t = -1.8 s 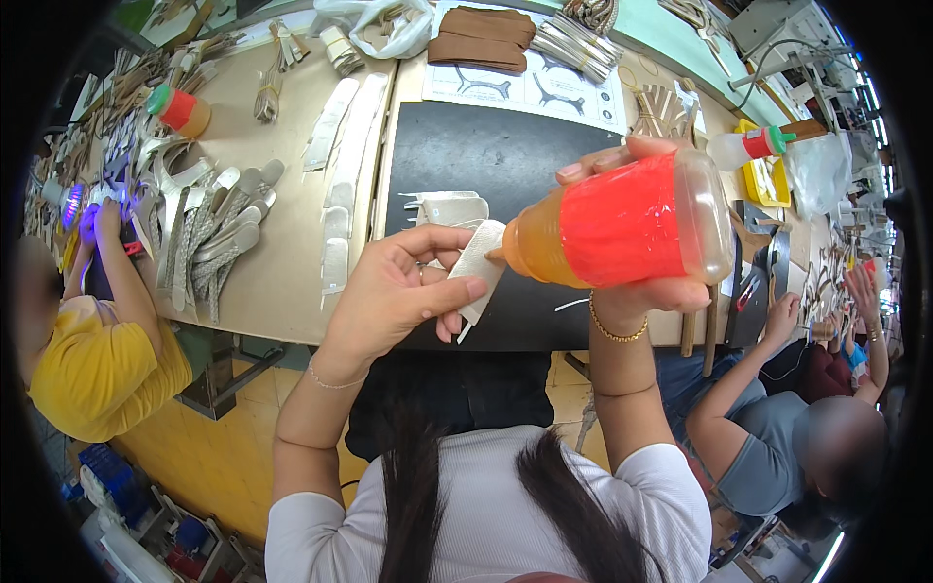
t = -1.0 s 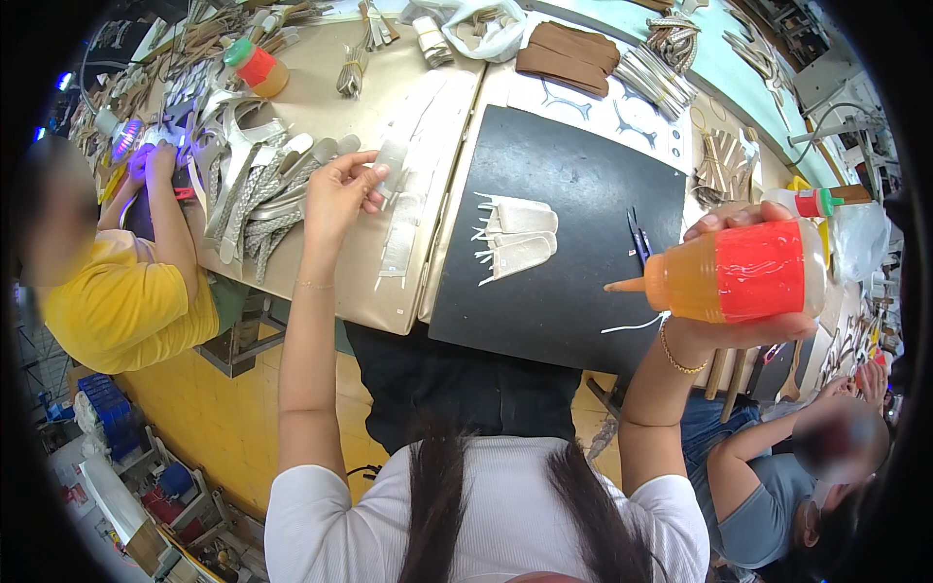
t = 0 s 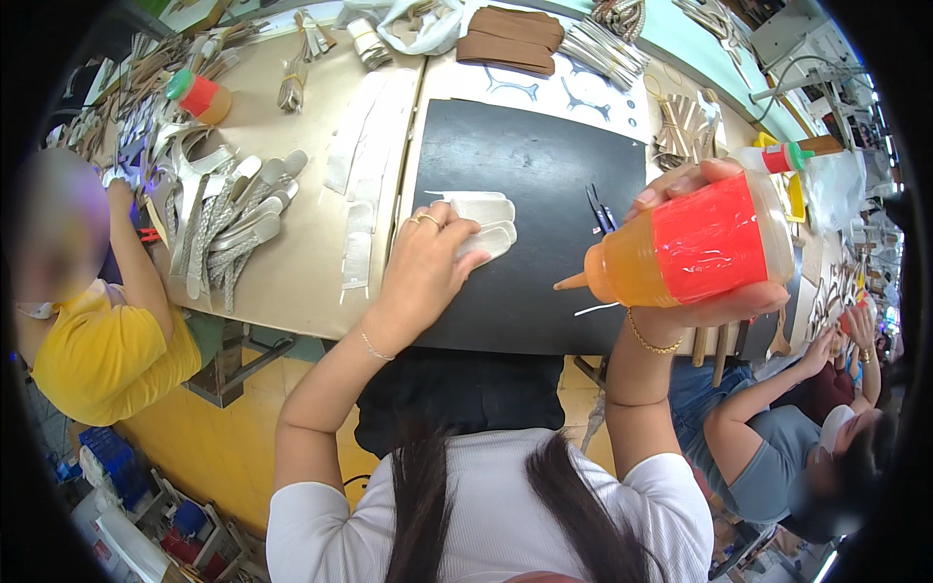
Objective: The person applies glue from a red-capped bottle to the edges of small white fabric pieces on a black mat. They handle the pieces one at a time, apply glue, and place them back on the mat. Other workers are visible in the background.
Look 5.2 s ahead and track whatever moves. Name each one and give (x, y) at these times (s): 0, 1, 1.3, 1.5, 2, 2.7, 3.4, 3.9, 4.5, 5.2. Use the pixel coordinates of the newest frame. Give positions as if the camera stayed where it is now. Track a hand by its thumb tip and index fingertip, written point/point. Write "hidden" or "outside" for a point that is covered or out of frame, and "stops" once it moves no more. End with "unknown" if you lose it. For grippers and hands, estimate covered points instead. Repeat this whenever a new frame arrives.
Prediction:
glue bottle with red label and orange nozzle: (685, 245) (647, 215) (638, 218) (640, 221) (646, 237) (666, 259) (674, 232) (669, 224) (667, 217) (666, 210)
small white fabric piece: (485, 242) (496, 279) (497, 291) (498, 290) (502, 286) (502, 287) (334, 207) hidden hidden hidden
small white fabric piece: hidden hidden hidden hidden hidden hidden hidden (481, 243) (494, 231) (499, 233)
left hand: (477, 254)/(474, 228) (492, 296)/(490, 248) (495, 308)/(500, 261) (497, 305)/(503, 261) (500, 300)/(508, 265) (500, 299)/(508, 271) (333, 200)/(327, 193) (428, 234)/(418, 214) (493, 249)/(490, 230) (507, 246)/(489, 236)
right hand: (778, 339)/(703, 160) (737, 306)/(659, 125) (730, 317)/(647, 125) (730, 327)/(651, 129) (745, 341)/(649, 143) (762, 374)/(679, 162) (771, 320)/(697, 152) (764, 287)/(689, 148) (748, 249)/(681, 149) (741, 217)/(667, 148)

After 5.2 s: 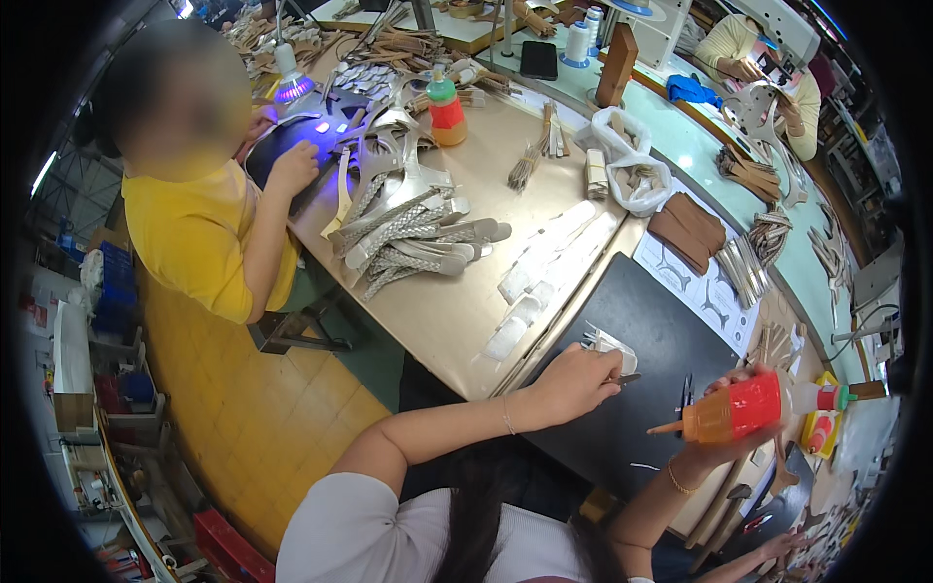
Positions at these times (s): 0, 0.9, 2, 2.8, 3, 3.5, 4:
glue bottle with red label and orange nozzle: (736, 410) (680, 401) (678, 414) (677, 403) (683, 403) (693, 406) (723, 405)
small white fabric piece: (618, 377) (628, 385) (626, 385) (611, 388) (610, 383) (607, 389) (599, 398)
left hand: (617, 389)/(609, 376) (632, 396)/(625, 385) (604, 409)/(620, 357) (604, 402)/(603, 395) (607, 393)/(607, 390) (605, 394)/(613, 374) (589, 404)/(597, 375)
right hand: (781, 430)/(757, 368) (729, 381)/(680, 371) (730, 394)/(685, 374) (731, 386)/(683, 363) (738, 388)/(689, 365) (750, 395)/(700, 366) (755, 475)/(746, 347)

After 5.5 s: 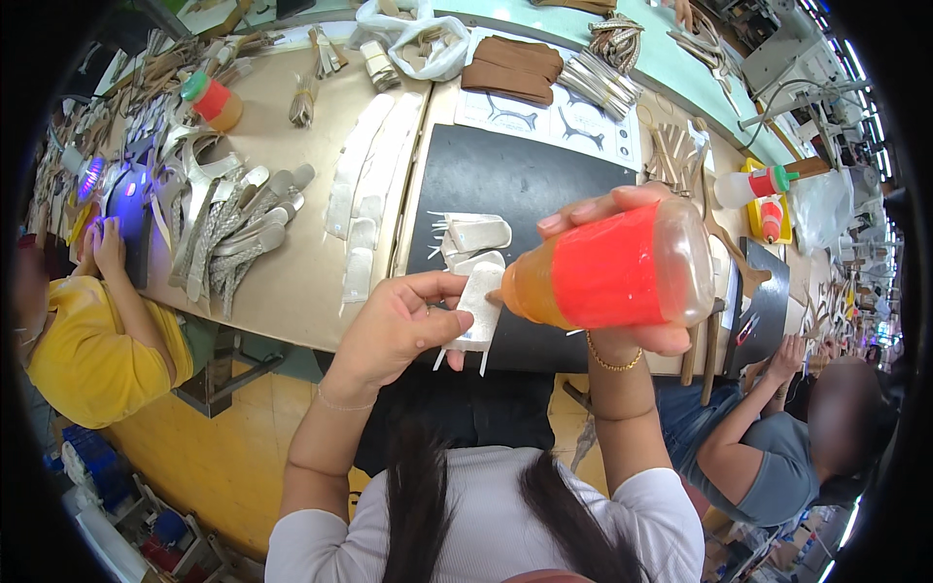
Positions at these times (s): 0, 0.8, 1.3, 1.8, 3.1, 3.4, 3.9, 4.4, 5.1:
glue bottle with red label and orange nozzle: (608, 270) (672, 255) (663, 251) (668, 254) (627, 265) (650, 278) (609, 274) (682, 271) (676, 256)
small white fabric piece: (475, 306) (354, 259) (338, 236) (333, 236) (333, 236) (333, 236) (333, 236) (333, 236) hidden
small white fabric piece: hidden (472, 274) (472, 274) (479, 267) (492, 314) (490, 310) (492, 313) (391, 281) (331, 261)
left hand: (471, 320)/(482, 294) (344, 262)/(339, 254) (328, 242)/(316, 232) (477, 281)/(473, 260) (485, 324)/(494, 285) (483, 315)/(493, 286) (488, 317)/(499, 296) (385, 289)/(379, 270) (330, 266)/(308, 250)
right hand: (678, 394)/(617, 183) (775, 316)/(687, 178) (766, 301)/(673, 176) (767, 303)/(681, 183) (697, 350)/(635, 182) (735, 378)/(682, 204) (681, 371)/(613, 189) (767, 347)/(712, 199) (764, 316)/(696, 186)

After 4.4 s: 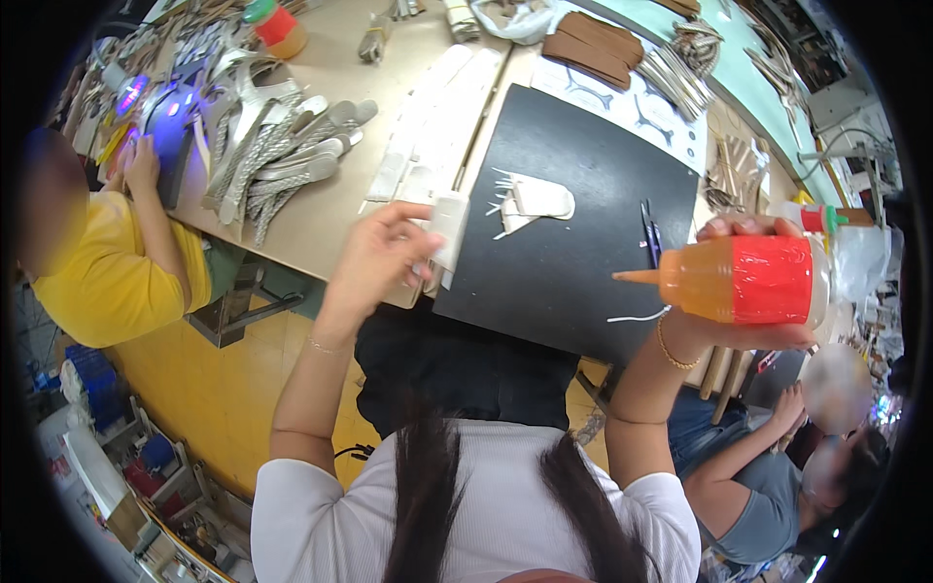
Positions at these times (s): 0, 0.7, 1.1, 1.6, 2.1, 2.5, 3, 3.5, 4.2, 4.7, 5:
glue bottle with red label and orange nozzle: (742, 280) (738, 264) (743, 276) (730, 263) (705, 242) (696, 244) (698, 268) (671, 262) (727, 250) (717, 252) (710, 248)
small white fabric piece: (446, 230) (383, 200) (383, 200) (383, 200) (383, 200) (383, 200) (383, 200) (383, 200) hidden hidden hidden
small white fabric piece: (545, 198) (545, 198) (543, 200) (535, 217) (545, 260) (548, 271) (545, 263) (541, 266) (383, 250) (366, 228) (384, 231)
left hand: (437, 239)/(432, 218) (379, 207)/(359, 187) (538, 212)/(541, 184) (529, 225)/(523, 214) (543, 271)/(544, 228) (548, 283)/(552, 243) (542, 273)/(547, 248) (544, 276)/(546, 262) (374, 236)/(374, 223) (361, 236)/(356, 227) (377, 236)/(368, 230)
right hand: (801, 374)/(783, 217) (804, 344)/(770, 201) (807, 357)/(773, 213) (796, 343)/(751, 202) (755, 330)/(727, 167) (755, 366)/(714, 171) (762, 398)/(749, 201) (726, 395)/(703, 188) (803, 318)/(753, 185) (795, 323)/(739, 186) (790, 314)/(730, 181)

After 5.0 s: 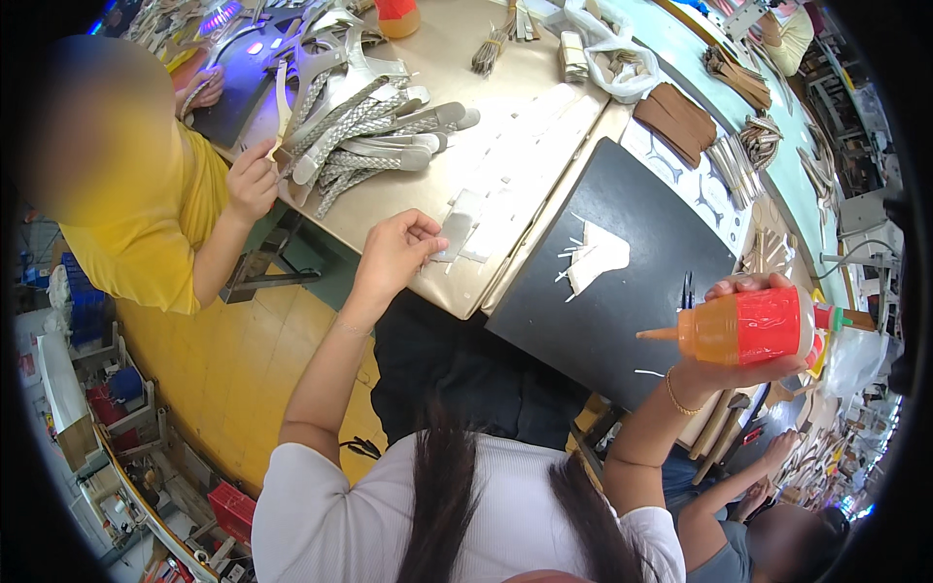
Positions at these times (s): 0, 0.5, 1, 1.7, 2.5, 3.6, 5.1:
glue bottle with red label and orange nozzle: (745, 326) (747, 331) (744, 327) (745, 324) (734, 310) (726, 327) (754, 344)
small white fabric piece: hidden (596, 263) (598, 258) (587, 266) (610, 308) (616, 317) (460, 254)
left hand: (446, 241)/(436, 233) (578, 270)/(573, 246) (579, 279)/(583, 251) (576, 275)/(578, 247) (597, 316)/(601, 281) (597, 321)/(598, 307) (595, 291)/(599, 263)
right hand: (795, 390)/(773, 276) (796, 386)/(775, 282) (794, 376)/(768, 279) (797, 380)/(775, 277) (756, 418)/(762, 251) (732, 441)/(752, 272) (799, 417)/(788, 287)

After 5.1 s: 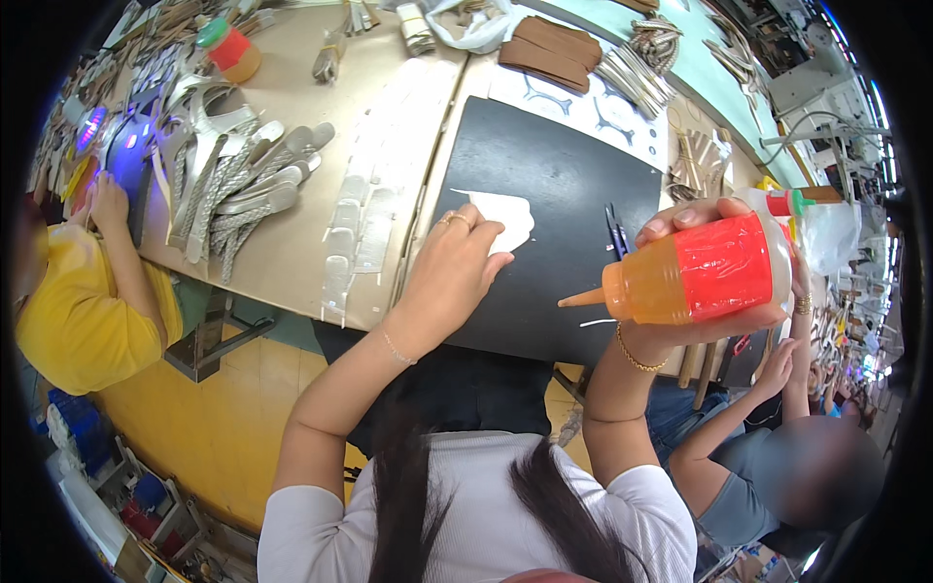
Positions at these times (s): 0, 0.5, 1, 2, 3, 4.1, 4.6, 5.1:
glue bottle with red label and orange nozzle: (695, 273) (689, 260) (642, 232) (688, 243) (637, 270) (695, 264) (702, 272) (654, 250)
small white fabric piece: (503, 239) (499, 250) (483, 283) (489, 288) (492, 298) (369, 281) (372, 273) (372, 273)
small white fabric piece: hidden hidden hidden (504, 236) (504, 236) (504, 236) (506, 233) (489, 301)
left hand: (505, 261)/(499, 231) (499, 251)/(491, 237) (477, 298)/(482, 251) (484, 298)/(490, 259) (492, 309)/(501, 275) (368, 278)/(349, 271) (506, 248)/(501, 226) (494, 311)/(500, 279)
right hand: (777, 339)/(719, 195) (770, 327)/(711, 195) (725, 324)/(660, 145) (774, 335)/(723, 161) (719, 374)/(646, 183) (778, 326)/(720, 195) (779, 331)/(726, 201) (729, 338)/(670, 177)

